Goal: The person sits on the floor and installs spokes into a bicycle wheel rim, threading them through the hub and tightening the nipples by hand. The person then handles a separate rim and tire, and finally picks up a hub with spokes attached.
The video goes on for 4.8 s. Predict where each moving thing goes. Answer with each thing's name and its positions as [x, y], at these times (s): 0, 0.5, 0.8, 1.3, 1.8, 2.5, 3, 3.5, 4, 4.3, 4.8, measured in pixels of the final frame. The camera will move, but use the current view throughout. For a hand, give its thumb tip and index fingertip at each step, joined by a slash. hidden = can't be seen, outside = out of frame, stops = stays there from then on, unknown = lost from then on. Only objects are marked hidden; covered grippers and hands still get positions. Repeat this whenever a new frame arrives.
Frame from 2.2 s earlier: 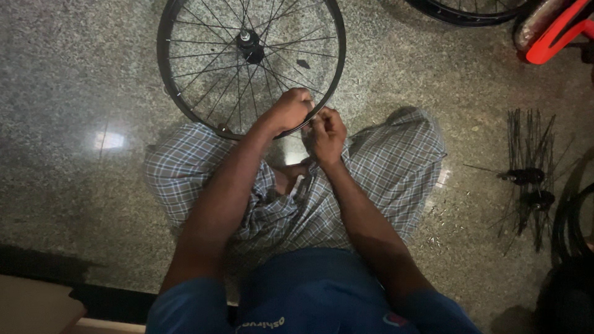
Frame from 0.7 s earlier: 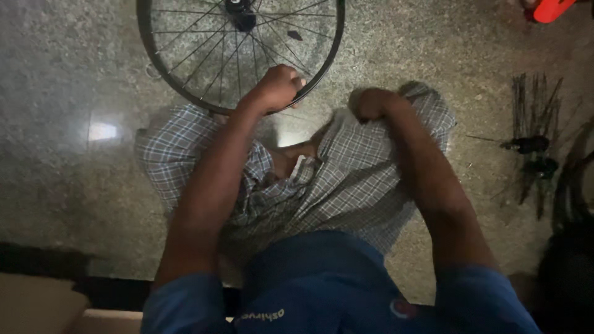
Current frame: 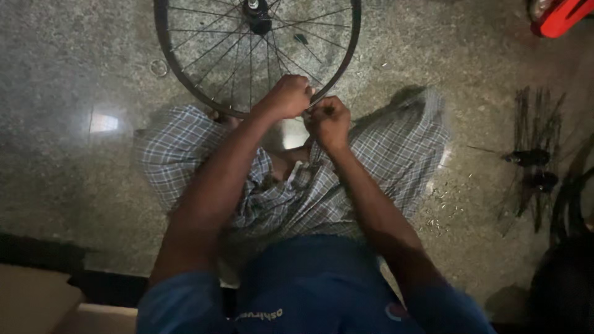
black spoked bicycle wheel: [258, 26] [263, 22] [266, 21] [270, 33] [266, 28] [266, 26] [263, 22] [259, 18] [250, 24] [249, 27] [249, 31]
left hand: [312, 90]/[306, 93] [312, 95]/[309, 98] [314, 94]/[305, 100] [293, 120]/[292, 118] [291, 118]/[290, 116] [285, 115]/[281, 113] [301, 66]/[282, 54] [294, 47]/[293, 40] [289, 51]/[289, 51] [290, 64]/[293, 60] [293, 76]/[289, 77]
right hand: [314, 112]/[317, 110] [319, 111]/[320, 110] [323, 106]/[325, 105] [347, 93]/[339, 98] [338, 93]/[331, 99] [339, 91]/[330, 99] [329, 92]/[328, 96] [325, 93]/[322, 101] stops

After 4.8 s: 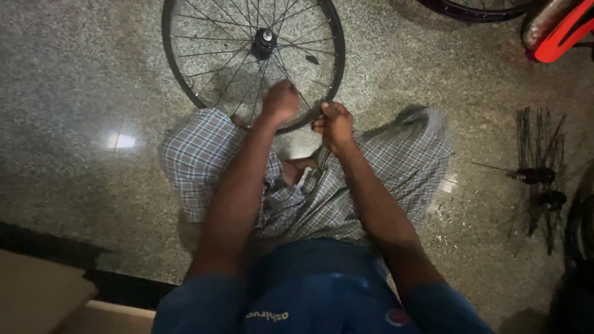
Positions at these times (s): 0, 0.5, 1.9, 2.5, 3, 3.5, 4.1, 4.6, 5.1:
left hand: [295, 86]/[292, 88] [312, 103]/[308, 106] [318, 89]/[310, 86] [318, 90]/[307, 85] [316, 92]/[306, 87] [317, 91]/[306, 84] [314, 92]/[305, 85] [314, 93]/[304, 87] [307, 102]/[298, 95]
right hand: [325, 104]/[326, 109] [382, 86]/[383, 80] [365, 99]/[368, 93] [325, 113]/[329, 112] [322, 114]/[325, 113] [323, 115]/[324, 114] [319, 115]/[321, 114] stops

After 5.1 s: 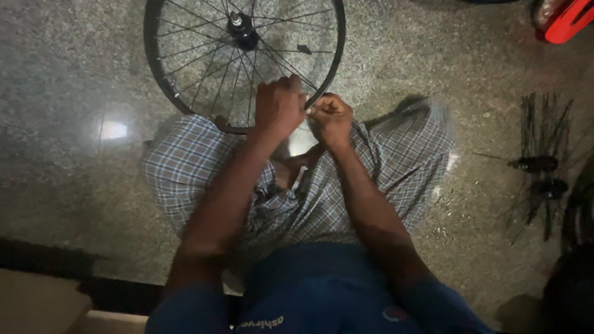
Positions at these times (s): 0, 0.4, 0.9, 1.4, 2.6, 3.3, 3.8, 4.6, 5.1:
black spoked bicycle wheel: [244, 39] [246, 41] [248, 41] [248, 45] [250, 45] [250, 48] [248, 45] [255, 43] [254, 46]
left hand: [303, 96]/[294, 89] [312, 93]/[303, 100] [311, 99]/[310, 102] [315, 96]/[305, 102] [307, 102]/[300, 106] [311, 100]/[308, 97] [308, 99]/[309, 96] [319, 96]/[315, 104] [319, 96]/[318, 102]
right hand: [312, 109]/[317, 107] [315, 109]/[320, 107] [317, 113]/[322, 106] [317, 113]/[321, 108] [311, 117]/[315, 115] [308, 118]/[312, 121] [294, 134]/[293, 130] [360, 86]/[362, 83] [345, 95]/[351, 97]

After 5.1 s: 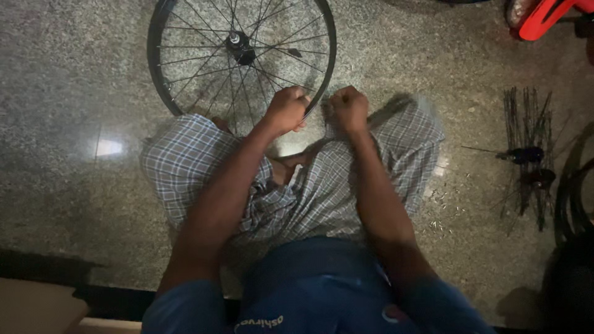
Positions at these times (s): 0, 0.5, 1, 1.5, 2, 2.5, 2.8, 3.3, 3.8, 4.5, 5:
right hand: [334, 96]/[340, 97] [317, 112]/[321, 108] [315, 111]/[319, 108] [316, 110]/[321, 105] [312, 111]/[314, 105] [313, 112]/[316, 105] [314, 112]/[316, 105] [315, 112]/[316, 109] [314, 113]/[314, 109] [313, 113]/[313, 112] [309, 115]/[311, 112]

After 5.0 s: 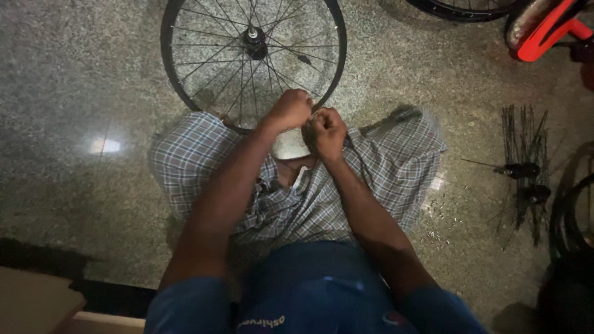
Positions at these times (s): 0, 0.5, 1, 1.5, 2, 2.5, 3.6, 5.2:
black spoked bicycle wheel: [254, 45] [256, 42] [256, 41] [257, 39] [257, 39] [257, 40] [263, 24] [442, 6]
left hand: [312, 101]/[307, 106] [313, 99]/[305, 105] [307, 105]/[306, 108] [310, 100]/[302, 104] [305, 104]/[301, 106] [307, 100]/[300, 104] [314, 102]/[308, 95] [447, 97]/[448, 93]
right hand: [315, 118]/[317, 115] [316, 118]/[316, 116] [312, 117]/[314, 116] [311, 117]/[312, 115] [311, 119]/[311, 116] [313, 118]/[311, 115] [428, 22]/[435, 16] outside

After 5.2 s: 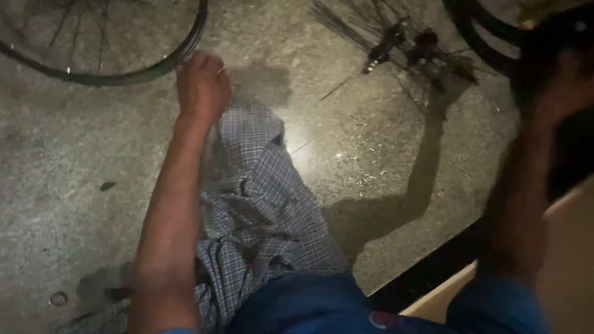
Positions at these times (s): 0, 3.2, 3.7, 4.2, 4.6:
bare black bicycle rim: hidden [42, 127] [33, 170] [60, 173] [108, 144]
left hand: [222, 71]/[220, 66] outside outside outside [12, 309]/outside
right hand: [548, 72]/[544, 70] [15, 30]/[15, 14] [67, 93]/[73, 88] [118, 87]/[115, 82] [152, 70]/[148, 68]

